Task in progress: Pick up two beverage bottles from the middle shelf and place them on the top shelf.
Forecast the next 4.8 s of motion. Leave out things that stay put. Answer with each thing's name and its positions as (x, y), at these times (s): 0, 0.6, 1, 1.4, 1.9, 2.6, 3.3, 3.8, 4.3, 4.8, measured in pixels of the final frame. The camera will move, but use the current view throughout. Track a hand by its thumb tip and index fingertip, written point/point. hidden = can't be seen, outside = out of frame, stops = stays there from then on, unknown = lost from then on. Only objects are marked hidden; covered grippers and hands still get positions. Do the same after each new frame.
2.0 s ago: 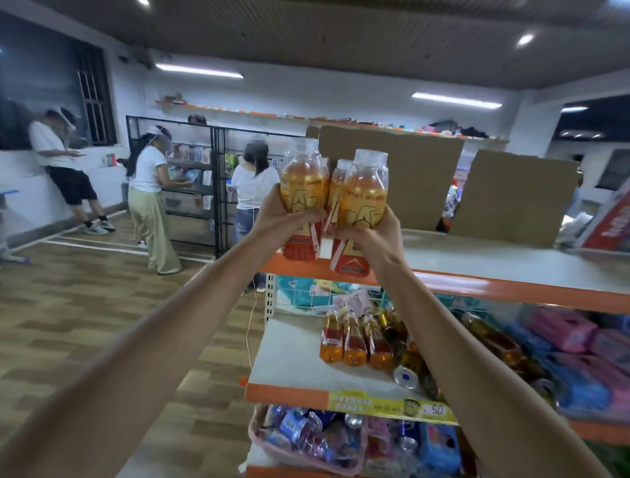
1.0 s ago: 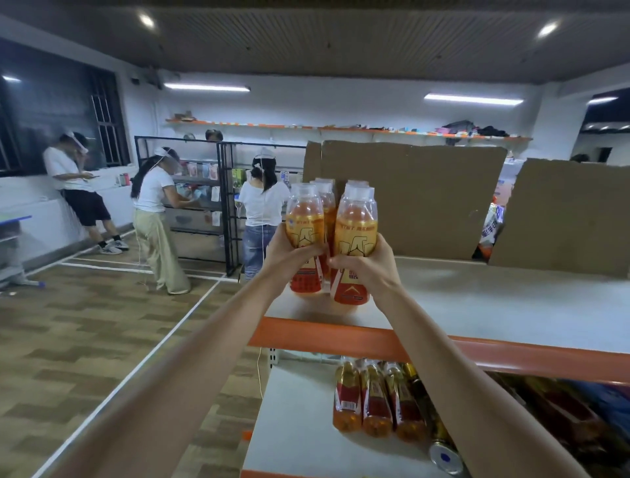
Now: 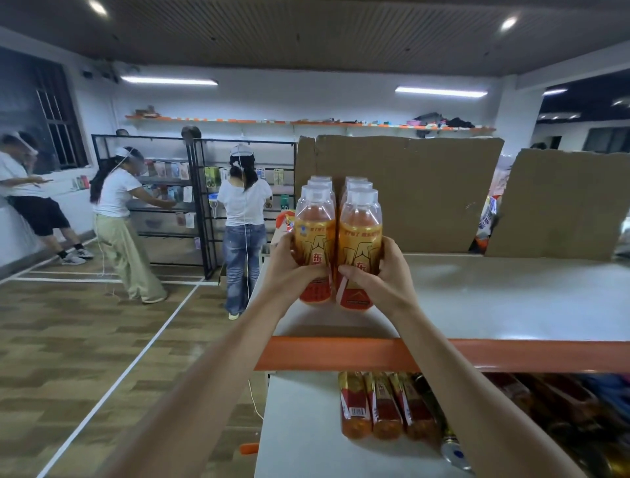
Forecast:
orange energy drink bottle: (354, 405) (354, 405) (354, 405) (354, 405) (354, 405) (354, 405) (354, 405) (354, 405) (354, 405) (357, 385)
orange energy drink bottle: (384, 405) (384, 405) (384, 405) (384, 405) (384, 405) (384, 405) (384, 405) (384, 405) (384, 405) (385, 387)
left hand: (327, 272)/(310, 241) (327, 268)/(310, 237) (331, 267)/(307, 232) (324, 270)/(305, 237) (334, 276)/(324, 247) (326, 346)/(306, 315) outside/(347, 469) outside (381, 441)/(369, 421) (377, 415)/(374, 399)
right hand: (340, 267)/(361, 241) (342, 264)/(363, 234) (338, 262)/(360, 234) (338, 265)/(362, 235) (363, 259)/(398, 229) (364, 375)/(386, 312) outside/(396, 465) outside (398, 450)/(404, 411) (385, 440)/(384, 397)

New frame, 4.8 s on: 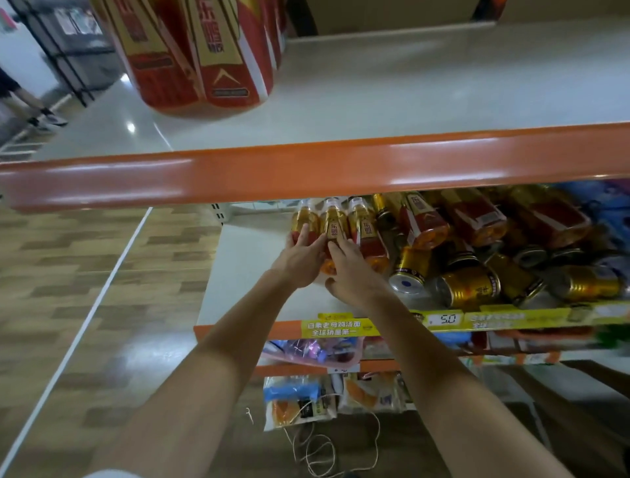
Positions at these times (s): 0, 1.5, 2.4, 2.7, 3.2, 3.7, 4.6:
orange energy drink bottle: (305, 227) (259, 259) (256, 268) (253, 267) (252, 268) (249, 293) (302, 365)
orange energy drink bottle: (335, 227) (326, 260) (311, 270) (314, 270) (299, 261) (314, 284) (428, 347)
left hand: (323, 254)/(325, 239) (272, 246)/(257, 262) (266, 256)/(258, 265) (263, 259)/(257, 265) (263, 276)/(253, 248) (261, 308)/(257, 268) (368, 423)/(327, 335)
right hand: (328, 276)/(332, 236) (299, 263)/(315, 267) (278, 264)/(313, 267) (290, 266)/(318, 267) (269, 274)/(298, 241) (283, 295)/(309, 263) (379, 414)/(425, 329)

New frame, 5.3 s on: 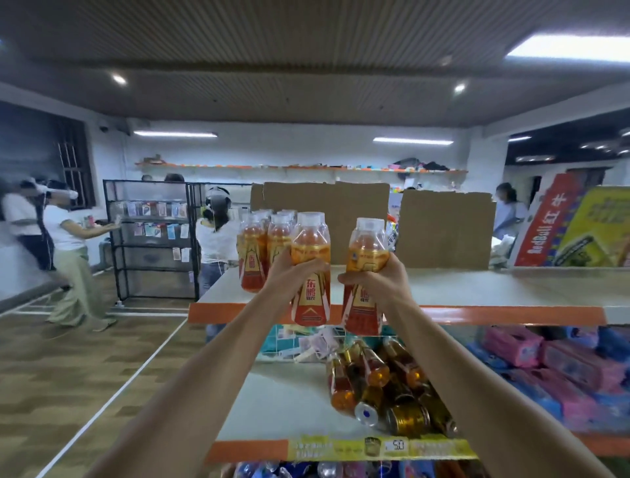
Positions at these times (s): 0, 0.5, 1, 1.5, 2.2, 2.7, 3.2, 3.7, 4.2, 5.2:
orange energy drink bottle: (310, 269) (331, 243) (330, 240) (328, 239) stops
orange energy drink bottle: (365, 276) (369, 242) (357, 243) (349, 242) stops
left hand: (331, 265)/(316, 252) (347, 241)/(333, 232) (342, 239)/(333, 234) (339, 239)/(323, 232) (335, 255)/(314, 238) (333, 252)/(314, 236) (332, 251)/(316, 238) (334, 251)/(317, 247) (348, 264)/(334, 262) (350, 328)/(344, 347)
right hand: (341, 280)/(357, 266) (350, 250)/(358, 236) (342, 248)/(352, 236) (336, 251)/(350, 236) (344, 265)/(353, 243) (343, 261)/(350, 239) (343, 260)/(348, 240) (345, 264)/(354, 246) (363, 272)/(365, 258) (366, 354)/(362, 349)

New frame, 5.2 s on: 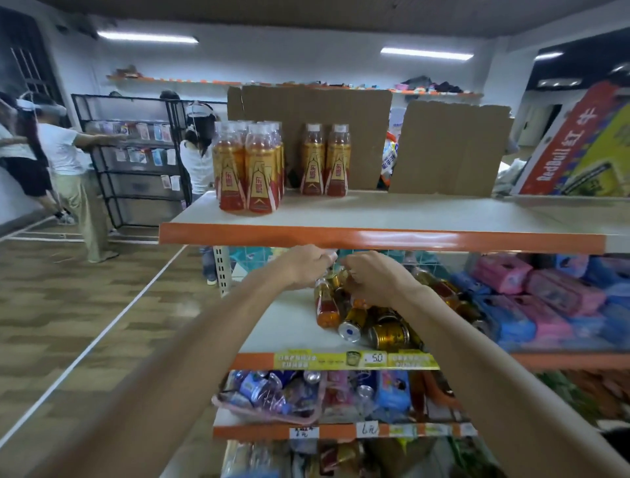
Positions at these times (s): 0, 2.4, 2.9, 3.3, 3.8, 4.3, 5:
orange energy drink bottle: (326, 304) (309, 293) (280, 293) (277, 296) (278, 300) (278, 299) (275, 291)
orange energy drink bottle: hidden hidden (313, 286) (304, 295) (304, 296) (303, 294) (302, 285)
left hand: (333, 252)/(326, 271) (316, 295)/(299, 288) (287, 305)/(276, 290) (284, 310)/(272, 291) (287, 317)/(275, 301) (290, 316)/(277, 298) (288, 304)/(274, 292)

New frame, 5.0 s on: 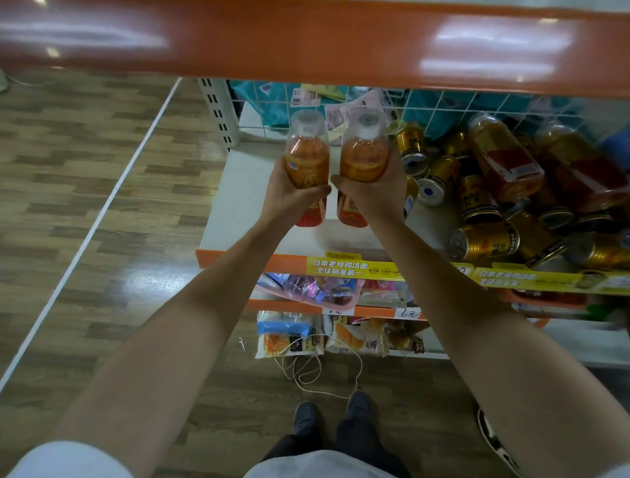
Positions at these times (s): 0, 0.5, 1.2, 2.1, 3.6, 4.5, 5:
orange energy drink bottle: (307, 168) (295, 174) (301, 208) (433, 238) outside outside outside
orange energy drink bottle: (362, 168) (376, 191) (429, 222) (607, 282) outside outside outside
left hand: (329, 190)/(305, 164) (320, 196)/(295, 168) (332, 231)/(300, 204) (538, 343)/(467, 176) outside outside outside
right hand: (336, 177)/(368, 149) (346, 198)/(380, 170) (399, 233)/(432, 199) (540, 321)/(624, 214) outside outside outside

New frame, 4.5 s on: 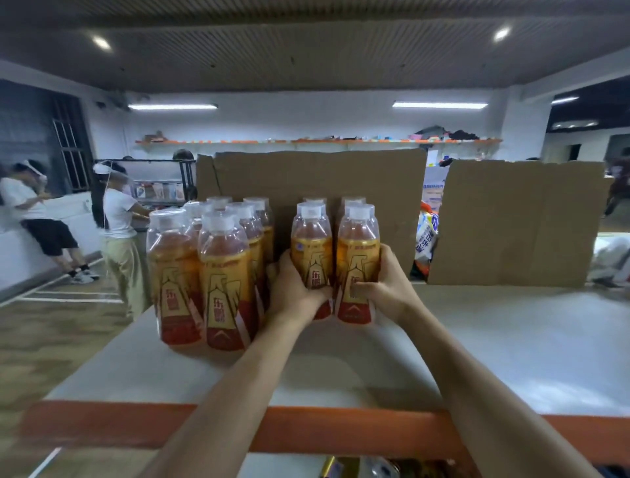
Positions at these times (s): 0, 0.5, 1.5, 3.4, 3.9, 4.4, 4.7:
orange energy drink bottle: (312, 261) (310, 258) (312, 260) (312, 279) stops
orange energy drink bottle: (357, 264) (353, 261) (354, 263) (354, 277) stops
orange energy drink bottle: (517, 441) (517, 441) (517, 441) (517, 441) (517, 441) (512, 429) (505, 432)
left hand: (333, 289)/(297, 251) (329, 282)/(296, 248) (331, 285)/(289, 265) outside outside (459, 426)/(445, 429) (465, 420)/(417, 407)
right hand: (352, 289)/(362, 253) (345, 286)/(360, 245) (347, 287)/(359, 250) outside outside (523, 452)/(519, 433) (504, 440)/(518, 419)

